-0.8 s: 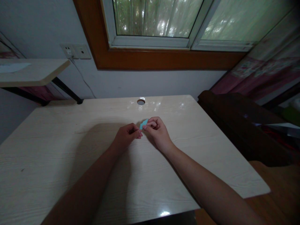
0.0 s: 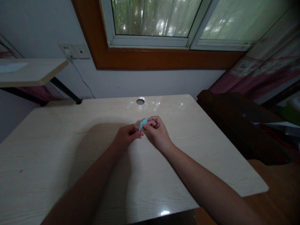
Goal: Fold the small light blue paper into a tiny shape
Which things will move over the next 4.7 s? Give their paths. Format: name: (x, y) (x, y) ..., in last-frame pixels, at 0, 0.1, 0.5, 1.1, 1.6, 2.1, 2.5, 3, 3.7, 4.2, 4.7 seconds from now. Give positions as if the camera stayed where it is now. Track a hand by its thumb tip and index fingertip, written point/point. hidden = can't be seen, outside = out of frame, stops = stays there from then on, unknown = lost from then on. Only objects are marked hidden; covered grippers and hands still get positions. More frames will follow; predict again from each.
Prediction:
right hand: (144, 125)/(150, 121) (144, 125)/(150, 120) (143, 128)/(142, 125) (144, 127)/(144, 127) (144, 126)/(144, 127) (144, 126)/(144, 127) (144, 127)/(143, 127) (144, 127)/(143, 128) (142, 128)/(148, 121) stops

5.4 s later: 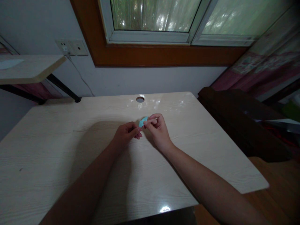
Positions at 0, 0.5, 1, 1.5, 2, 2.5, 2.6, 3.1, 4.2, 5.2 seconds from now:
left hand: (141, 128)/(139, 133) (142, 129)/(140, 130) (141, 128)/(141, 132) (140, 126)/(138, 130) (140, 127)/(138, 128) (139, 126)/(137, 129) (138, 126)/(137, 129) (140, 127)/(137, 129) (138, 125)/(135, 128) (140, 127)/(138, 131)
right hand: (146, 122)/(152, 119) (146, 122)/(150, 117) (143, 125)/(147, 116) (144, 123)/(149, 115) (145, 123)/(149, 116) (143, 125)/(146, 118) (143, 126)/(145, 119) (143, 125)/(145, 120) (145, 123)/(148, 117) (143, 125)/(146, 118)

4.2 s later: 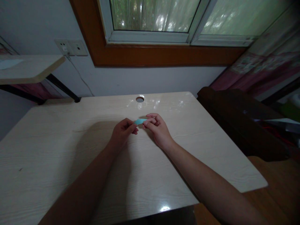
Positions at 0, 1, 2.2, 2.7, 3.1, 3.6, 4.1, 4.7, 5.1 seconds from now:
left hand: (138, 125)/(135, 128) (140, 127)/(138, 131) (139, 126)/(137, 129) (136, 122)/(138, 124) (138, 124)/(138, 124) (137, 123)/(136, 124) (138, 125)/(137, 124) (137, 126)/(136, 123) (137, 126)/(135, 122)
right hand: (145, 123)/(148, 117) (143, 125)/(146, 118) (146, 120)/(145, 122) (147, 120)/(145, 121) (146, 120)/(143, 122) (146, 120)/(145, 122) (146, 120)/(145, 121) stops

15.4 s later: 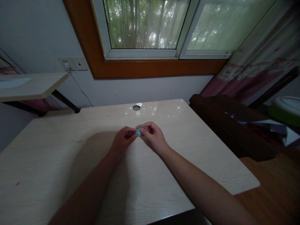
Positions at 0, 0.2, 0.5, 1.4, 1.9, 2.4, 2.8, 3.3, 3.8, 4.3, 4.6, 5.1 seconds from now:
left hand: (138, 135)/(137, 132) (139, 136)/(138, 131) (139, 137)/(139, 130) (135, 133)/(133, 124) (134, 133)/(132, 123) (135, 133)/(133, 124) (134, 134)/(134, 126) (133, 134)/(134, 126) (133, 133)/(134, 125) (135, 135)/(135, 127) (134, 135)/(135, 126) (135, 133)/(136, 129)
right hand: (141, 130)/(142, 128) (141, 130)/(142, 129) (140, 130)/(141, 129) (138, 134)/(138, 132) (134, 141)/(135, 131) (139, 134)/(137, 133) (139, 134)/(136, 134) (136, 140)/(135, 136) (135, 139)/(135, 133) (140, 132)/(139, 136) stops

